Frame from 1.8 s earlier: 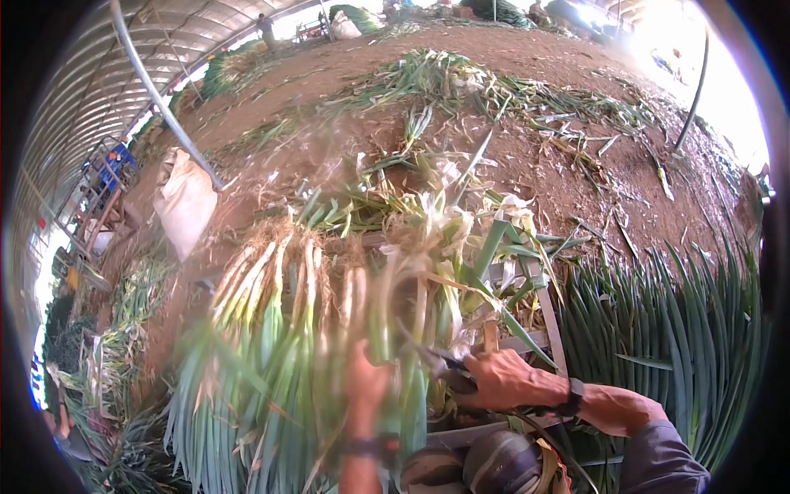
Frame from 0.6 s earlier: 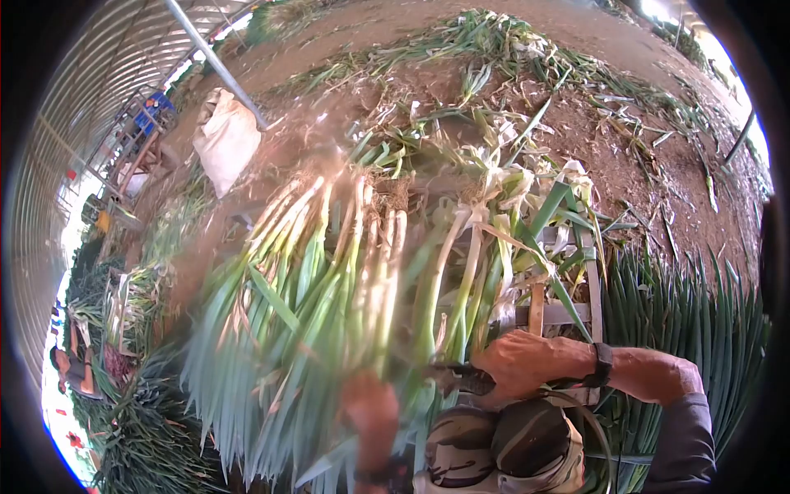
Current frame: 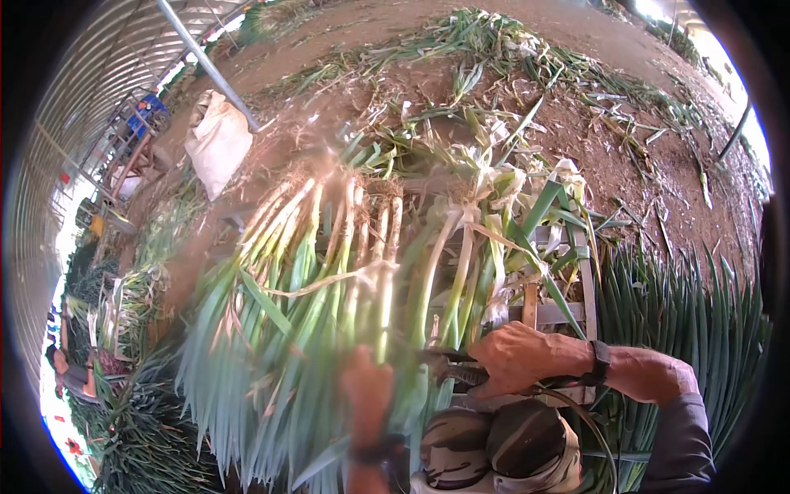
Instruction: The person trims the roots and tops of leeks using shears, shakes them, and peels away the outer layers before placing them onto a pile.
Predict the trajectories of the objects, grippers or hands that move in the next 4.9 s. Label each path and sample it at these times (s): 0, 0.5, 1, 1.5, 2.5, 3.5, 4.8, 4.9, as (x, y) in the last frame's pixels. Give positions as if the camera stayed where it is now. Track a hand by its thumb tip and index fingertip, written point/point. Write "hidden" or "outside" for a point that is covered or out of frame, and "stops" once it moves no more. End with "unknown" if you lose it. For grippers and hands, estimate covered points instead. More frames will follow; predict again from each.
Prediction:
dark metal shears with hose: (454, 367) (445, 309) (435, 278) (447, 297) (443, 339) (430, 360) (429, 287) (426, 282)
bunch of leeks: (410, 321) (407, 321) (405, 321) (404, 320) (394, 313) (395, 315) (395, 324) (394, 326)
left hand: (382, 366)/(367, 352) (387, 366)/(374, 345) (385, 371)/(371, 349) (401, 349)/(379, 325) (381, 351)/(376, 333) (387, 357)/(390, 345) (380, 350)/(367, 336) (380, 349)/(366, 331)
right hand: (477, 395)/(494, 363) (461, 339)/(483, 323) (442, 306)/(465, 296) (458, 333)/(481, 319) (462, 377)/(483, 347) (447, 388)/(475, 360) (440, 309)/(463, 305) (440, 302)/(460, 301)

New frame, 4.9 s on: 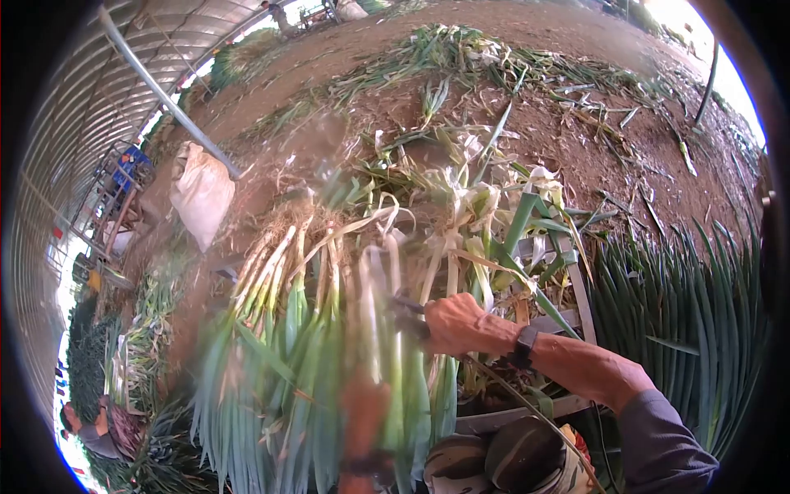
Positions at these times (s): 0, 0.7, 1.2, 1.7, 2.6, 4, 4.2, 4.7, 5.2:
dark metal shears with hose: (412, 317) (443, 364) (419, 402) (425, 395) (430, 402) (406, 361) (401, 342) (449, 359) (515, 325)
left hand: (379, 385)/(364, 370) (393, 381)/(377, 362) (359, 399)/(343, 388) (363, 387)/(340, 374) (360, 400)/(346, 394) (366, 413)/(345, 398) (366, 396)/(345, 384) (379, 370)/(363, 366) (396, 360)/(362, 344)
right hand: (429, 335)/(448, 331) (460, 396)/(480, 367) (444, 425)/(458, 395) (444, 417)/(461, 386) (447, 431)/(462, 399) (427, 390)/(446, 366) (418, 368)/(436, 349) (468, 389)/(482, 362) (517, 356)/(538, 316)

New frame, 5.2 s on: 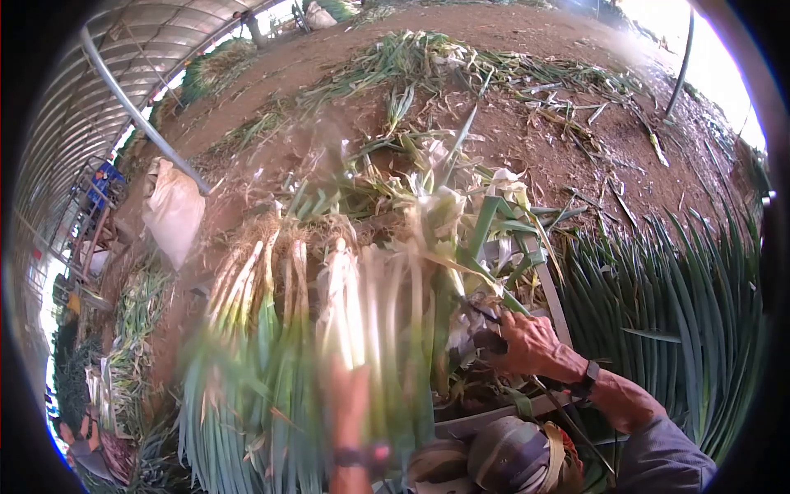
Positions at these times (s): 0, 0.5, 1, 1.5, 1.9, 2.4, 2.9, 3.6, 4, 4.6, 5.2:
bunch of leeks: (377, 368) (376, 368) (375, 360) (370, 359) (369, 361) (371, 359) (373, 358) (337, 381) (317, 459) outside outside
handful of leek skins and leaves: hidden hidden hidden hidden hidden hidden hidden hidden hidden (411, 320) (447, 287)
left hand: (367, 371)/(332, 356) (381, 369)/(351, 356) (381, 367)/(353, 356) (377, 377)/(356, 363) (370, 376)/(354, 366) (370, 376)/(360, 361) (423, 384)/(391, 352) (360, 393)/(333, 367) (364, 484)/(341, 450) outside outside
right hand: (488, 360)/(506, 318) (433, 341)/(436, 332) (392, 328)/(399, 323) (395, 341)/(389, 335) (387, 341)/(386, 338) (392, 347)/(384, 342) (374, 358)/(366, 340) (356, 419)/(350, 360) (369, 415)/(358, 333) (375, 431)/(352, 419) (429, 224)/(427, 210)

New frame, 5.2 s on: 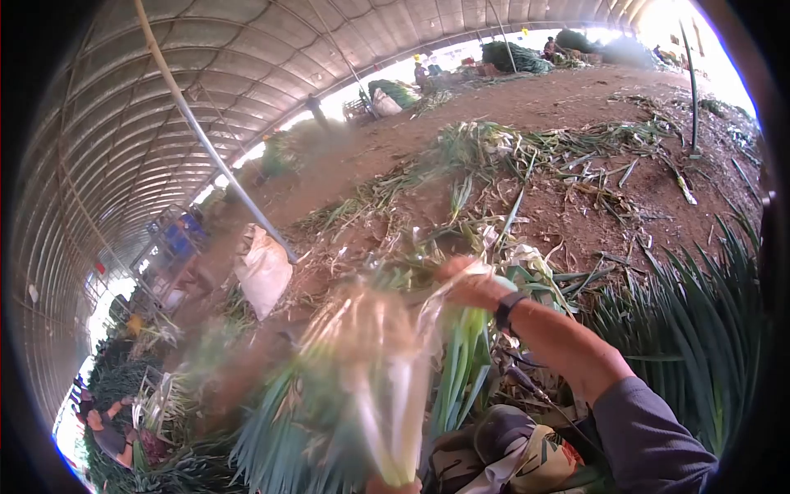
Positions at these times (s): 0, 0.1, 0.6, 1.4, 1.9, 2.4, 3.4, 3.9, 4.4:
bunch of leeks: (395, 459) (402, 468) (393, 469) (369, 476) (393, 473) (371, 473) (375, 478) (394, 474) (414, 469)
handful of leek skins and leaves: (464, 315) (490, 274) hidden hidden hidden hidden hidden hidden hidden
clump of white leek peels with green leaves: hidden hidden (429, 412) (454, 308) (417, 361) (401, 151) hidden hidden hidden
left hand: (414, 488)/(408, 470) outside/(410, 484) (411, 489)/(403, 476) outside/(394, 493) outside (384, 492)/(392, 483) outside/(389, 484) (415, 492)/(406, 470) (429, 493)/(426, 469)
right hand: (453, 278)/(453, 271) (486, 236)/(486, 229) (439, 371)/(420, 360) (470, 305)/(461, 296) (420, 349)/(407, 336) (435, 167)/(436, 154) (445, 340)/(429, 329) (427, 288)/(426, 276) (399, 408)/(403, 402)

